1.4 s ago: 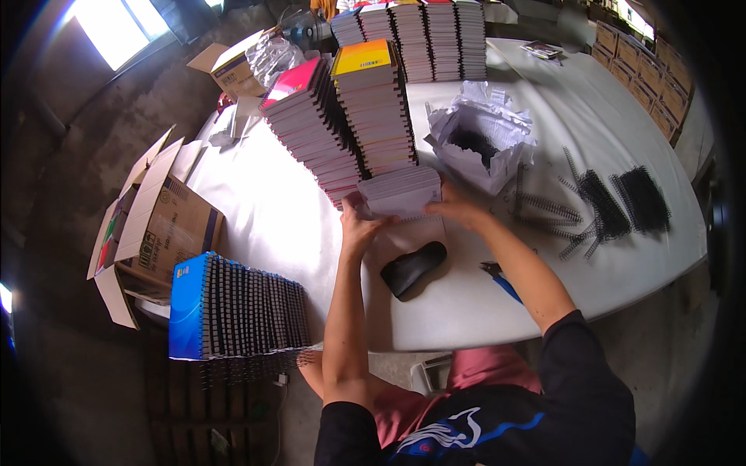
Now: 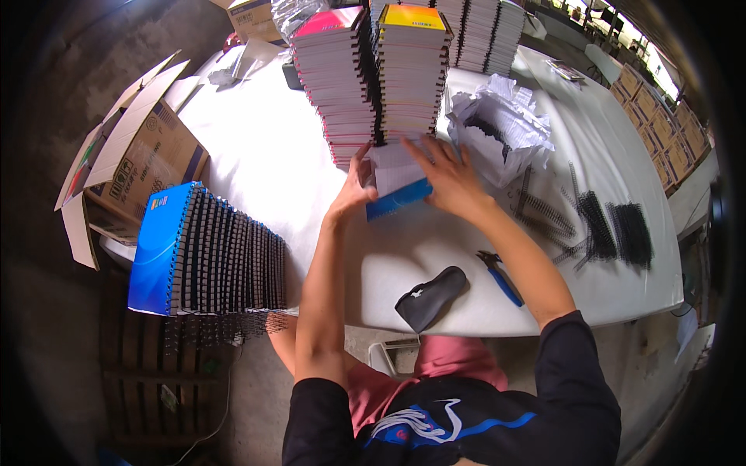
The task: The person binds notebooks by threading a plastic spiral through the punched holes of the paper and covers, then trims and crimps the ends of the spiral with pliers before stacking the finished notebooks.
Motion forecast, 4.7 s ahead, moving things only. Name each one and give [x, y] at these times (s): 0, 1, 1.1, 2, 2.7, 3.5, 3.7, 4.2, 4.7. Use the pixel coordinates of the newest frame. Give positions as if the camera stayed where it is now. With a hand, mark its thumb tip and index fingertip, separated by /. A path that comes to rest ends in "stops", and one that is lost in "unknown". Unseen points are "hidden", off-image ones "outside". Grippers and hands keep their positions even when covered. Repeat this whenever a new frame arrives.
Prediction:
stack of punched white paper: [396, 167] [405, 133] [404, 152] [385, 156] [392, 161] [386, 161] [395, 156] stops
unbound notebook with blue cover: [399, 198] [419, 161] [412, 183] [416, 186] [420, 191] [417, 198] [419, 188] [409, 184] [406, 191]
black plastic spiral coil: [523, 190] [523, 190] [523, 190] [523, 190] [519, 189] [539, 187] [545, 188] [529, 176] [521, 185]
black plastic spiral coil: [545, 210] [545, 210] [545, 210] [545, 210] [545, 210] [545, 210] [545, 210] [534, 199] [502, 190]
black plastic spiral coil: [541, 227] [541, 227] [541, 227] [541, 227] [541, 227] [541, 227] [541, 227] [539, 214] [523, 223]
left hand: [380, 192]/[363, 143] [394, 182]/[377, 135] [382, 199]/[382, 136] [388, 204]/[401, 153] [390, 208]/[403, 175] [407, 197]/[395, 165] [400, 192]/[399, 177] [399, 202]/[399, 156] [393, 208]/[354, 186]
right hand: [430, 199]/[404, 147] [488, 180]/[494, 126] [521, 205]/[524, 137] [543, 230]/[549, 207] [525, 171]/[535, 171] [555, 160]/[553, 161] [565, 171]/[560, 169] [564, 167]/[563, 152] [551, 178]/[550, 161]

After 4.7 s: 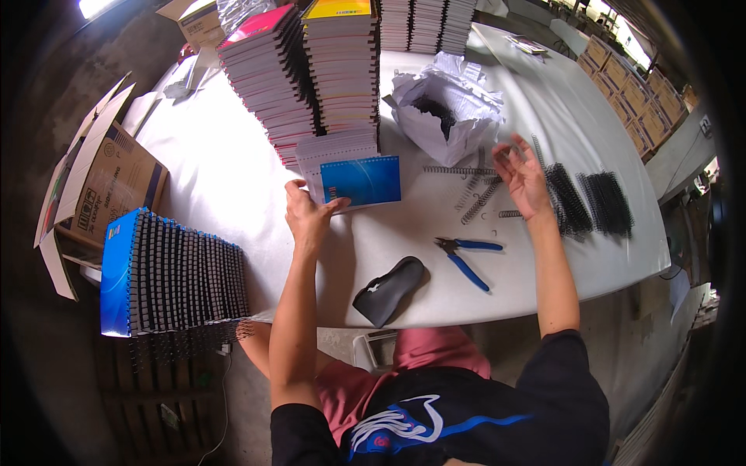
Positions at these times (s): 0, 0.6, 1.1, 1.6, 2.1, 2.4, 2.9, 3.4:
unbound notebook with blue cover: [360, 182] [334, 174] [335, 181] [335, 181] [335, 181] [335, 181] [333, 181] [349, 168]
black plastic spiral coil: [481, 163] [469, 148] [458, 147] [474, 123] [509, 122] [552, 159] [541, 160] [541, 160]
black plastic spiral coil: [457, 170] [453, 170] [451, 171] [469, 179] [442, 205] [418, 182] [469, 162] [469, 162]
left hand: [347, 201]/[307, 184] [321, 190]/[300, 169] [442, 200]/[404, 174] [464, 138]/[458, 132] [404, 126]/[412, 139] [475, 161]/[466, 126] [330, 211]/[283, 176] [346, 190]/[323, 149]
right hand: [512, 152]/[511, 135] [499, 123]/[499, 112] [514, 139]/[518, 133] [532, 141]/[535, 135] [565, 143]/[564, 138] [606, 146]/[607, 135] [380, 182]/[392, 157] [391, 178]/[395, 150]

